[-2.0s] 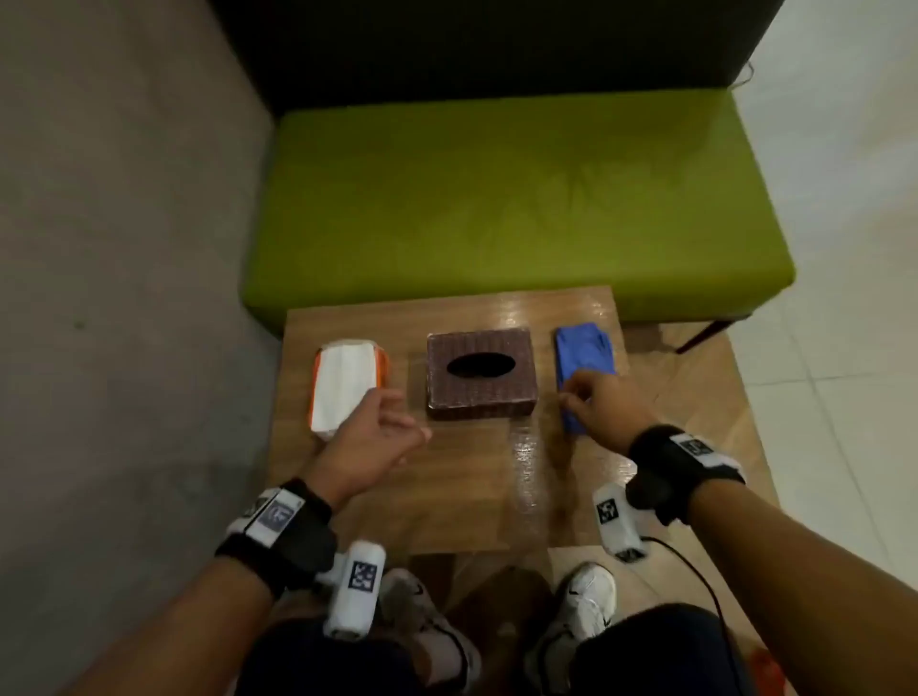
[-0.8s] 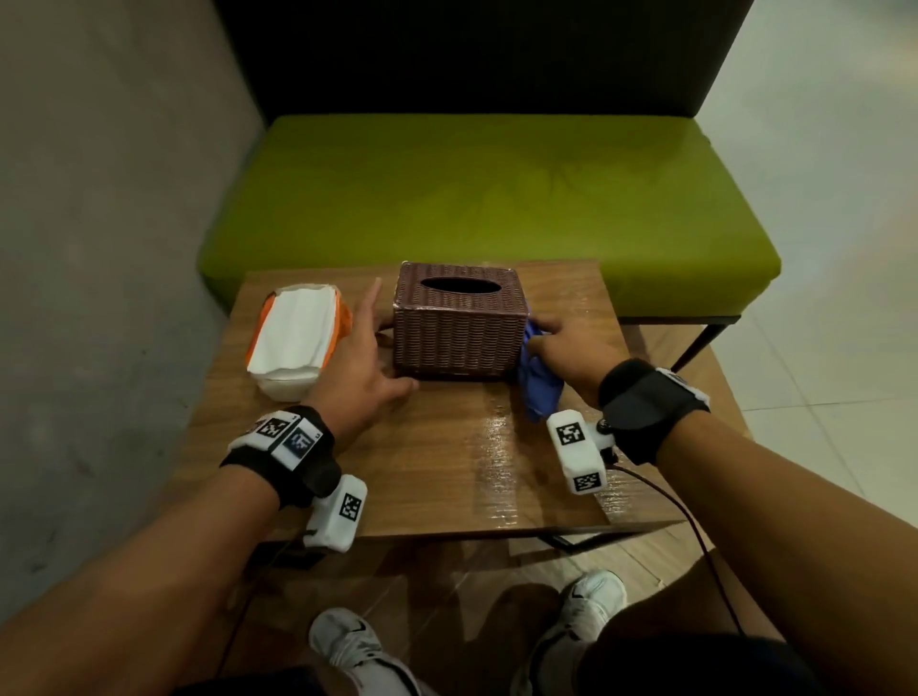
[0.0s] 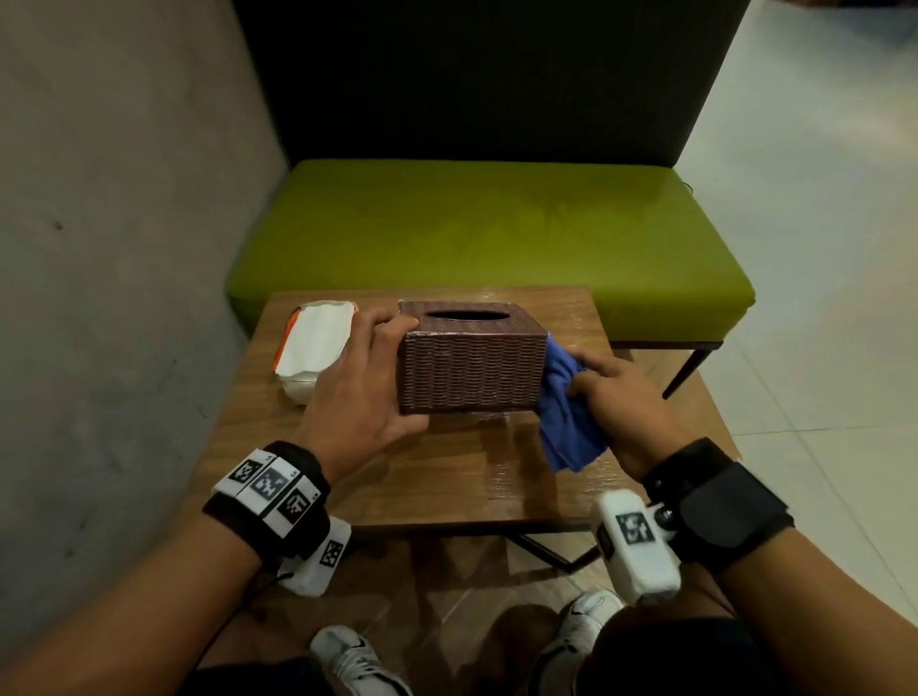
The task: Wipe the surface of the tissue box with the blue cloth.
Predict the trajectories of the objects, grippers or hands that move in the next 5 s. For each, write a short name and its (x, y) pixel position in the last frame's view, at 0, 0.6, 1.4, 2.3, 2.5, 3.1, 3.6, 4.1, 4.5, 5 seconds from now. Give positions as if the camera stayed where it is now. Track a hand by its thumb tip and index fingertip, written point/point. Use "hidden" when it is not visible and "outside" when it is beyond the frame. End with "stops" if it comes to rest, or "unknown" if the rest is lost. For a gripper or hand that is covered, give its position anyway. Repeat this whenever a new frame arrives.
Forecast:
brown woven tissue box: (472, 357) (465, 370) (471, 369) (493, 354) (493, 354) (485, 338) (464, 348) (470, 352) (475, 329) (482, 343)
blue cloth: (567, 410) (503, 315) (498, 322) (583, 291) (585, 309) (578, 305) (543, 340) (545, 334) (513, 352) (542, 330)
left hand: (431, 422)/(411, 326) (458, 430)/(423, 331) (449, 436)/(424, 330) (444, 422)/(418, 317) (444, 419)/(430, 316) (474, 375)/(394, 303) (429, 330)/(407, 310) (440, 327)/(425, 320) (447, 328)/(454, 340) (431, 314)/(452, 324)
right hand: (573, 390)/(545, 356) (520, 368)/(515, 316) (534, 363)/(517, 323) (599, 337)/(585, 283) (603, 342)/(588, 294) (587, 349)/(573, 304) (560, 400)/(522, 347) (549, 380)/(516, 349) (519, 399)/(478, 370) (567, 364)/(540, 318)

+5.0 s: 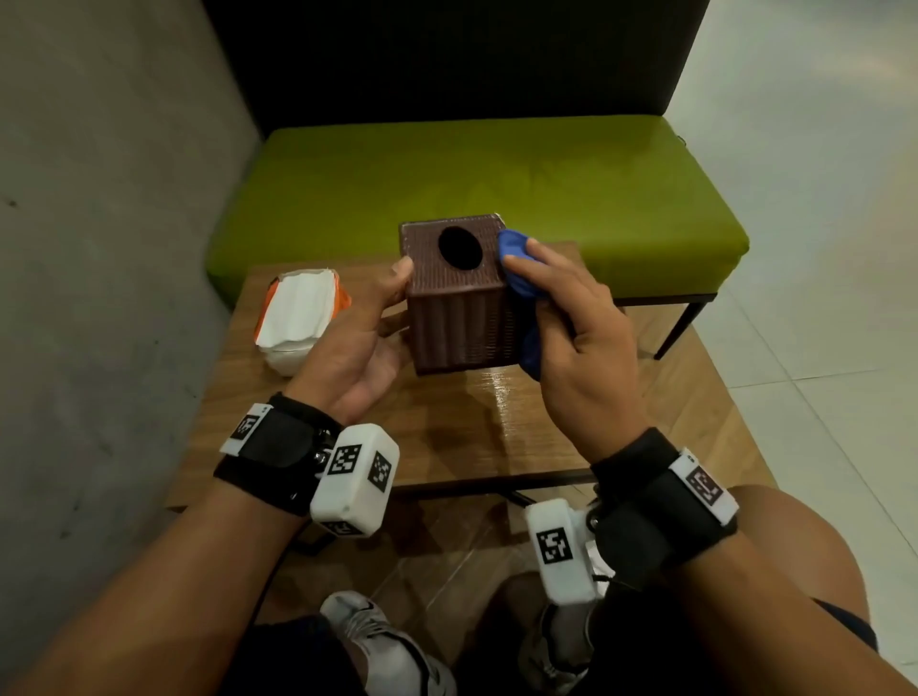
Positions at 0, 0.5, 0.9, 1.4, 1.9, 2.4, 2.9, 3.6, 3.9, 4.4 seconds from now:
brown woven tissue box: (460, 294) (452, 281) (459, 294) (446, 308) (450, 310) (452, 305) (451, 300) (437, 311) (439, 303) (445, 317)
blue cloth: (519, 273) (494, 255) (451, 322) (520, 265) (528, 260) (535, 249) (529, 261) (506, 271) (474, 301) (523, 297)
left hand: (404, 265)/(429, 277) (406, 247)/(431, 268) (405, 291)/(417, 307) (394, 293)/(408, 309) (393, 289)/(406, 306) (393, 286)/(412, 309) (399, 282)/(416, 310) (400, 297)/(401, 319) (396, 289)/(408, 315) (399, 295)/(412, 326)
right hand: (548, 308)/(516, 261) (512, 309)/(484, 260) (473, 373)/(439, 328) (534, 313)/(510, 274) (553, 299)/(530, 260) (552, 289)/(528, 254) (542, 300)/(525, 265) (538, 299)/(513, 265) (508, 338)/(470, 310) (555, 293)/(519, 264)

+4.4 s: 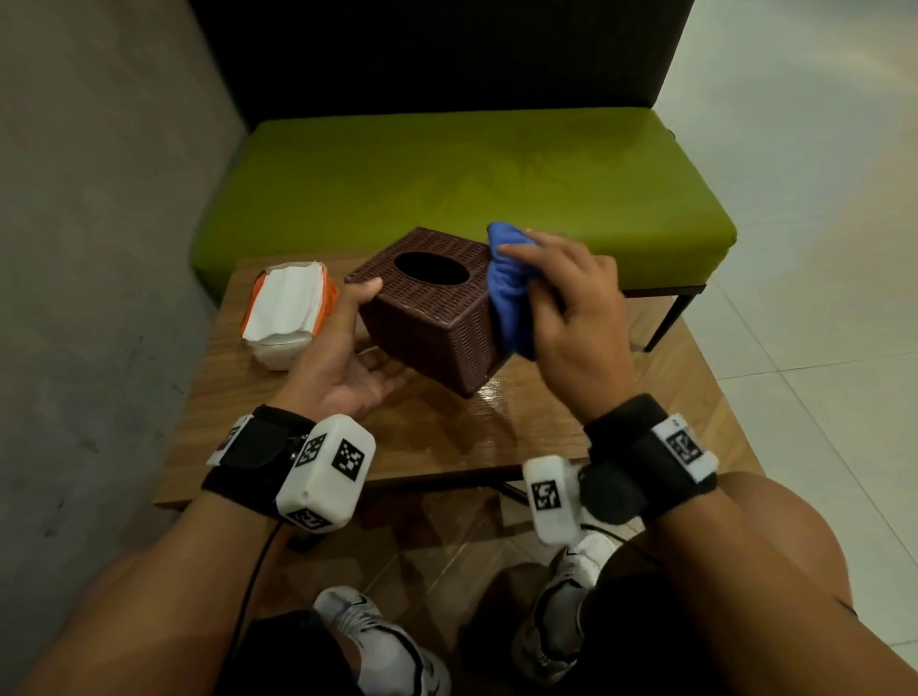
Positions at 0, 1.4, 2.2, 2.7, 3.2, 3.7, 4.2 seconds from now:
brown woven tissue box: (433, 309) (438, 282) (445, 301) (457, 310) (454, 333) (467, 331) (456, 327)
blue cloth: (511, 287) (455, 351) (488, 316) (501, 228) (440, 273) (470, 218) (441, 265)
left hand: (386, 286)/(401, 319) (385, 293)/(404, 295) (399, 349)/(386, 315) (412, 361)/(399, 324) (412, 363)/(391, 318) (431, 365)/(417, 326) (419, 356)/(409, 321)
right hand: (542, 282)/(507, 254) (481, 353)/(444, 331) (491, 367)/(474, 330) (514, 267)/(488, 245) (442, 317)/(425, 302) (490, 253)/(472, 239) (445, 305)/(441, 299)

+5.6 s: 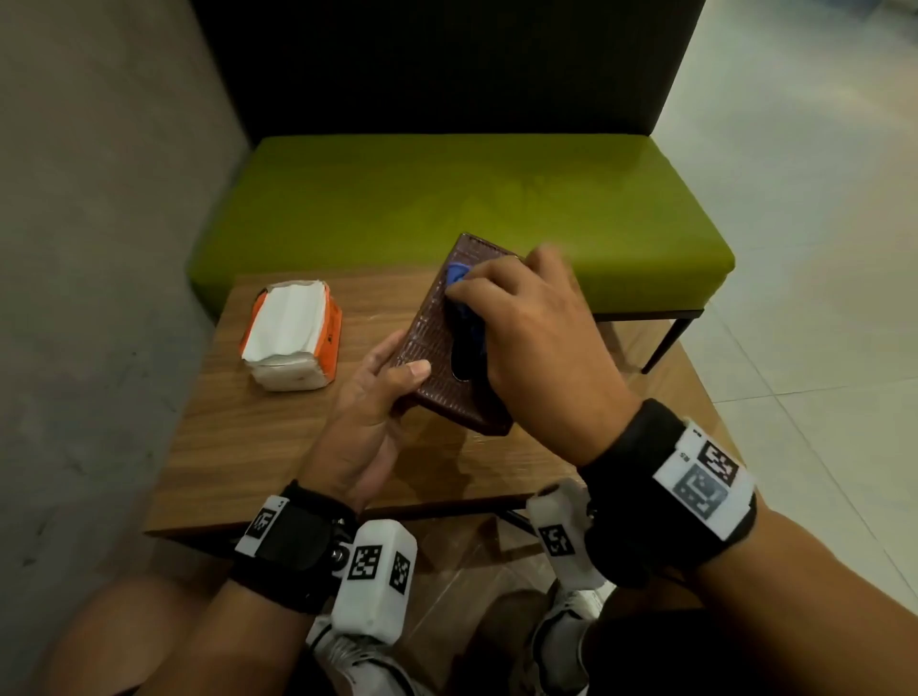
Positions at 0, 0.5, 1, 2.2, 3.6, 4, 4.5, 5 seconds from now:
brown woven tissue box: (462, 336) (447, 317) (446, 320) (449, 304) (430, 273) (433, 274) (426, 271) (434, 270)
blue cloth: (459, 283) (502, 316) (513, 271) (504, 324) (457, 347) (444, 380) (515, 296) (508, 307)
left hand: (422, 366)/(416, 334) (395, 354)/(395, 328) (391, 351)/(402, 327) (421, 358)/(423, 333) (410, 314)/(414, 322) (422, 315)/(422, 323) (420, 313)/(416, 309) (431, 314)/(422, 310)
right hand: (484, 312)/(468, 287) (521, 321)/(512, 300) (527, 296)/(521, 300) (526, 344)/(509, 290) (468, 382)/(453, 354) (470, 377)/(453, 362) (546, 316)/(524, 300) (528, 328)/(514, 320)

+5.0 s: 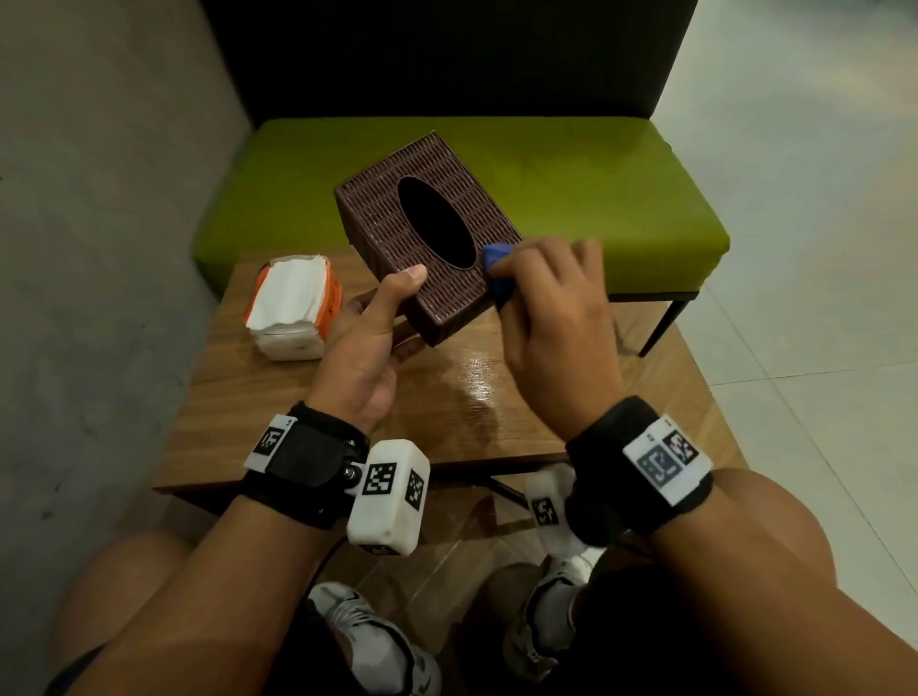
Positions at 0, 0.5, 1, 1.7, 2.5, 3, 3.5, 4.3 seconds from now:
brown woven tissue box: (429, 235) (439, 233) (444, 234) (414, 232) (427, 251) (436, 299) (434, 298) (422, 285)
blue cloth: (498, 268) (448, 370) (434, 306) (451, 346) (499, 250) (487, 272) (511, 309) (465, 320)
left hand: (425, 275)/(418, 278) (430, 289)/(436, 294) (427, 265)/(443, 285) (402, 267)/(418, 287) (409, 274)/(426, 287) (397, 273)/(431, 300) (389, 266)/(416, 319) (398, 248)/(417, 273)
right hand: (516, 289)/(504, 281) (461, 333)/(445, 323) (458, 331)/(439, 317) (474, 342)/(452, 328) (528, 279)/(504, 265) (505, 311)/(481, 289) (522, 280)/(508, 242) (485, 309)/(482, 268)

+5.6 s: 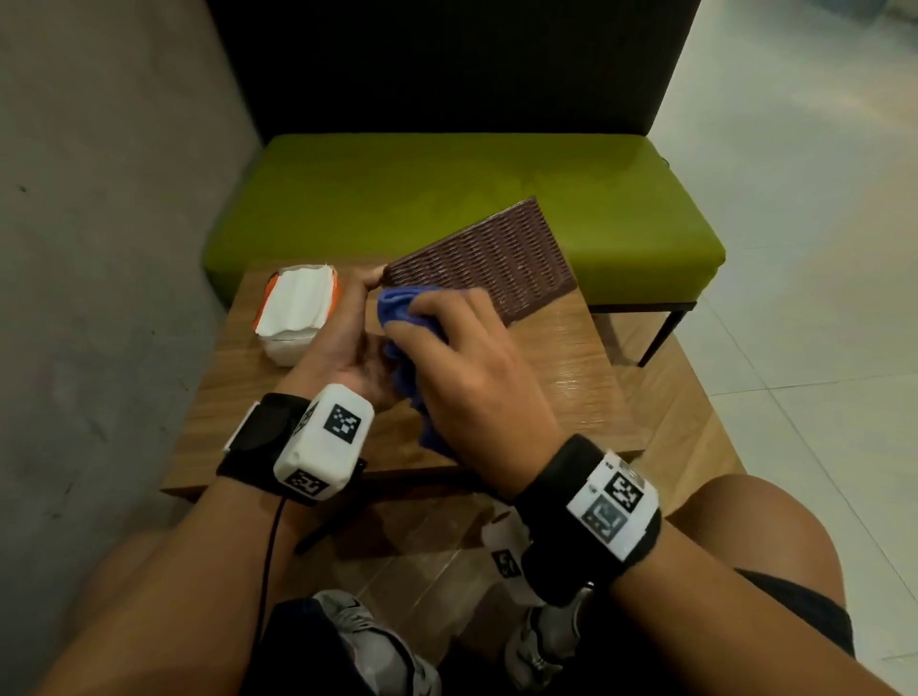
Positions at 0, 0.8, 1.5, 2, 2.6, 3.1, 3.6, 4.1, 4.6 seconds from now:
brown woven tissue box: (485, 273) (460, 310) (454, 311) (449, 308) (482, 292) (452, 303) (461, 309) (460, 320) (448, 295)
blue cloth: (406, 330) (537, 316) (525, 318) (500, 272) (416, 289) (469, 261) (535, 305) (521, 299) (541, 308)
left hand: (388, 273)/(439, 308) (394, 288)/(419, 312) (453, 400)/(406, 283) (455, 381)/(400, 290) (450, 362)/(403, 280) (445, 373)/(397, 281) (463, 386)/(408, 283) (456, 385)/(416, 288) (436, 369)/(386, 272)
right hand: (419, 340)/(414, 325) (549, 280)/(530, 263) (542, 283)/(526, 265) (512, 295)/(502, 276) (432, 352)/(409, 322) (483, 327)/(458, 280) (555, 261)/(532, 238) (540, 264)/(517, 238) (555, 264)/(538, 238)

